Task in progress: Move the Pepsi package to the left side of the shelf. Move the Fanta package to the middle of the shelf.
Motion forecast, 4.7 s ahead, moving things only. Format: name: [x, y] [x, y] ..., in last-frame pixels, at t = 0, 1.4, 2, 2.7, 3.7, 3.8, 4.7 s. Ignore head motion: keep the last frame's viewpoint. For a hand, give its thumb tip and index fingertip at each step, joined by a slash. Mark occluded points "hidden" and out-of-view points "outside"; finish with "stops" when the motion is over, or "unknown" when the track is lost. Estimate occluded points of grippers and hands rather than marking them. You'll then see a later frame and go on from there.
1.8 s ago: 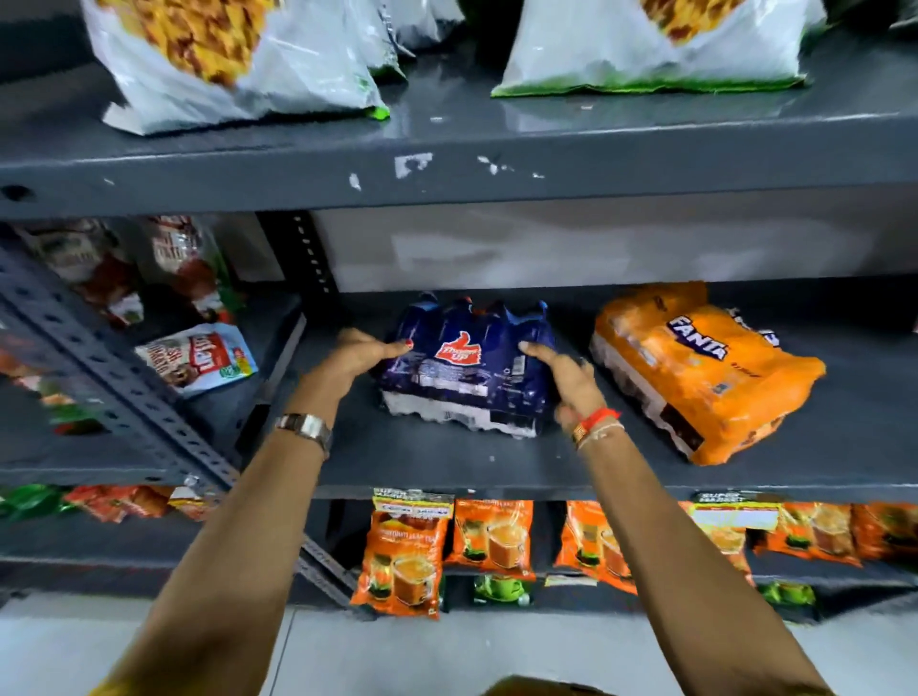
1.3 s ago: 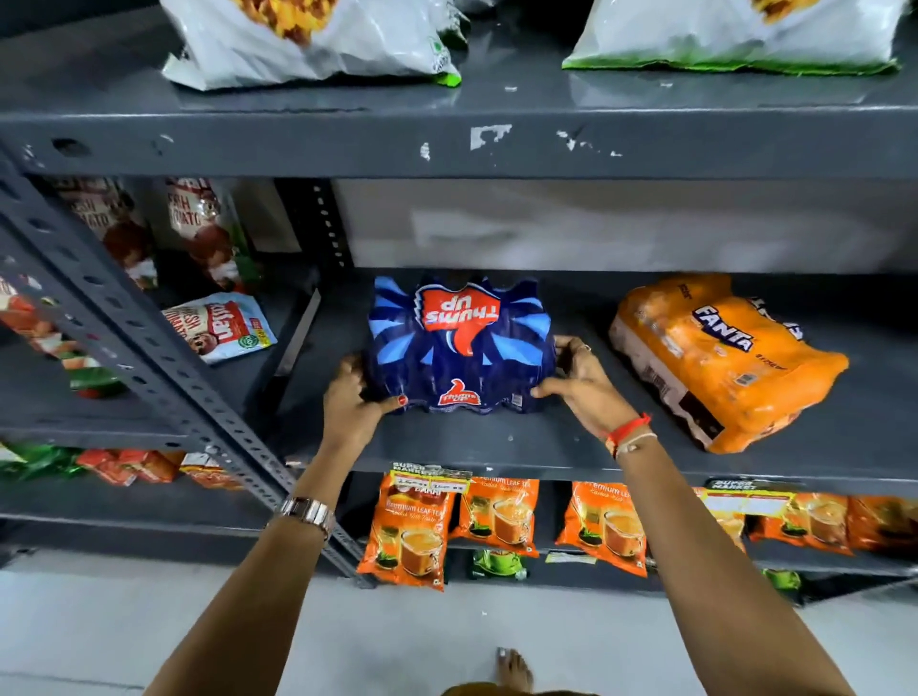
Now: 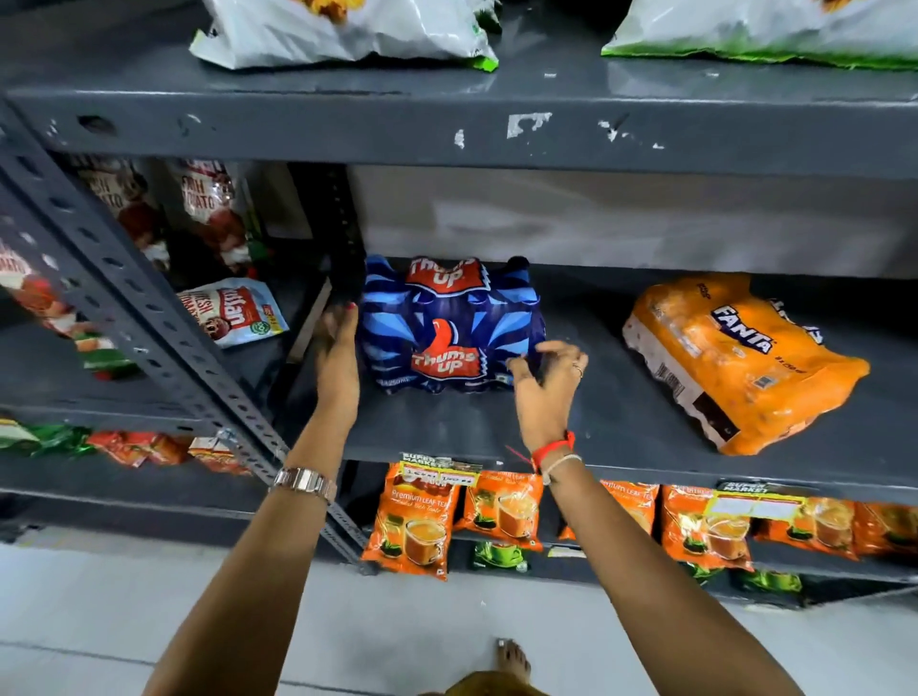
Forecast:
blue Thums Up bottle pack: [450, 326] [417, 365] stops
orange Fanta bottle pack: [742, 360] [736, 360] [745, 328] [728, 338] [789, 347] [779, 345] [766, 385]
left hand: [350, 308]/[351, 310] [661, 337]/[640, 318] [675, 360]/[676, 348] [676, 393]/[684, 385] [746, 285]/[725, 261] [686, 340]/[672, 327] [700, 388]/[674, 379]
right hand: [515, 361]/[530, 349] [788, 402]/[793, 418] [834, 377]/[833, 342] [826, 363]/[802, 315] [826, 381]/[805, 367] [873, 341]/[861, 328] outside/[890, 385]

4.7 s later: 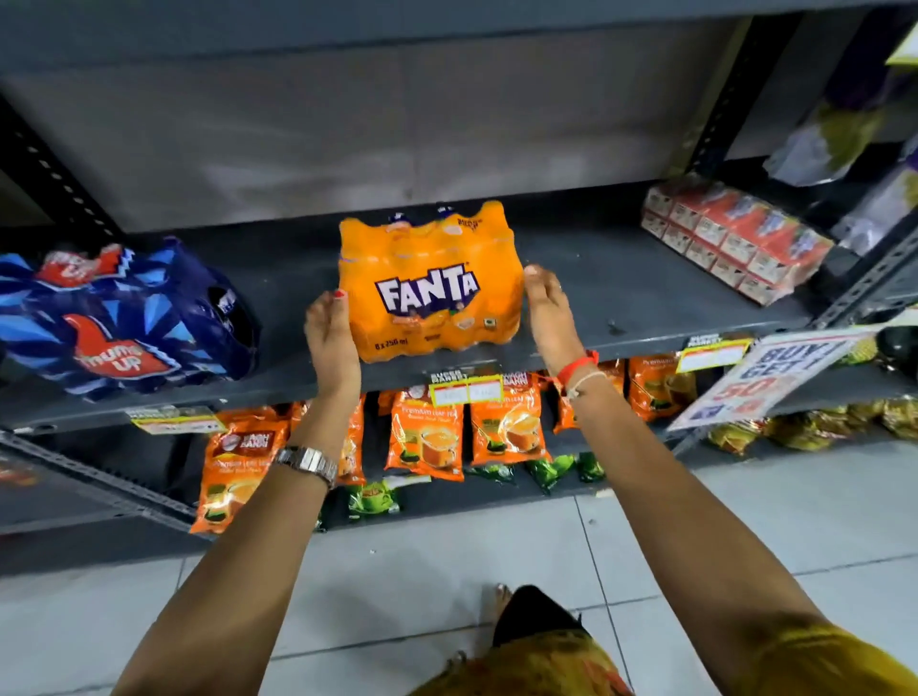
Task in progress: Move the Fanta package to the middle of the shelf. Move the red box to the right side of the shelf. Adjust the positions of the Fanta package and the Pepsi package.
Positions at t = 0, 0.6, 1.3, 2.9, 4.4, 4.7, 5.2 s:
red juice carton pack: [734, 240] [736, 231] [677, 241] [683, 267] [720, 278] stops
left hand: [343, 293]/[342, 292] [593, 254]/[605, 229] [648, 210]/[625, 232] [772, 174]/[735, 217] [557, 337]/[557, 324] [318, 361]/[326, 350] unknown
right hand: [526, 269]/[523, 265] [750, 317]/[744, 332] [763, 248]/[759, 232] [703, 290]/[687, 286] [687, 326]/[685, 315] [568, 298]/[555, 288] unknown

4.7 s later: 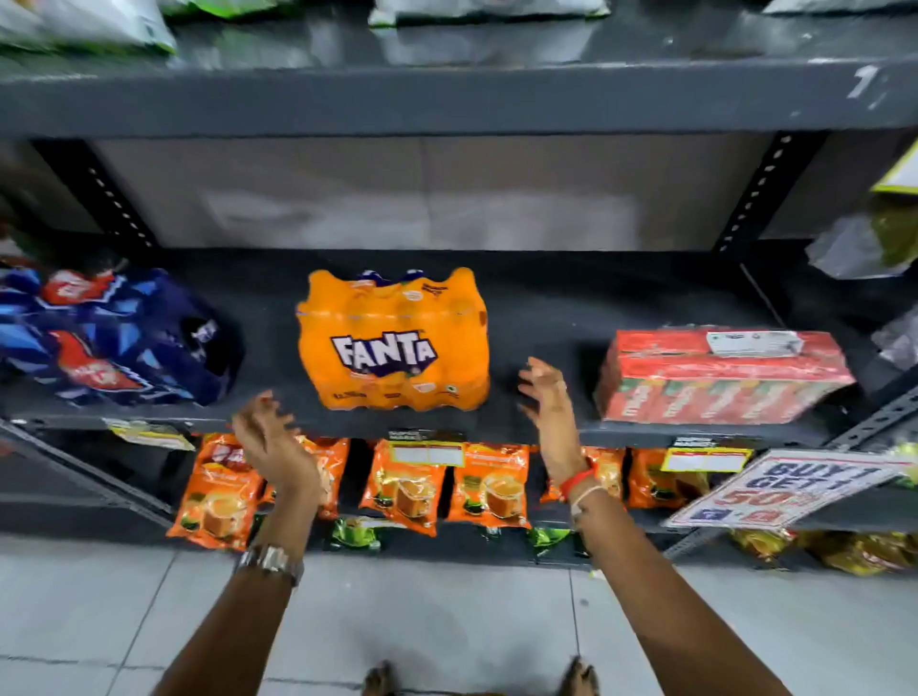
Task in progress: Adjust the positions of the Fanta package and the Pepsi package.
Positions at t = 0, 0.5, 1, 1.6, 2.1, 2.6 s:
blue Thums Up bottle pack: [115, 339] [115, 339] [115, 339] [115, 339] [115, 339] [146, 339]
orange Fanta bottle pack: [394, 342] [406, 346] [416, 350] stops

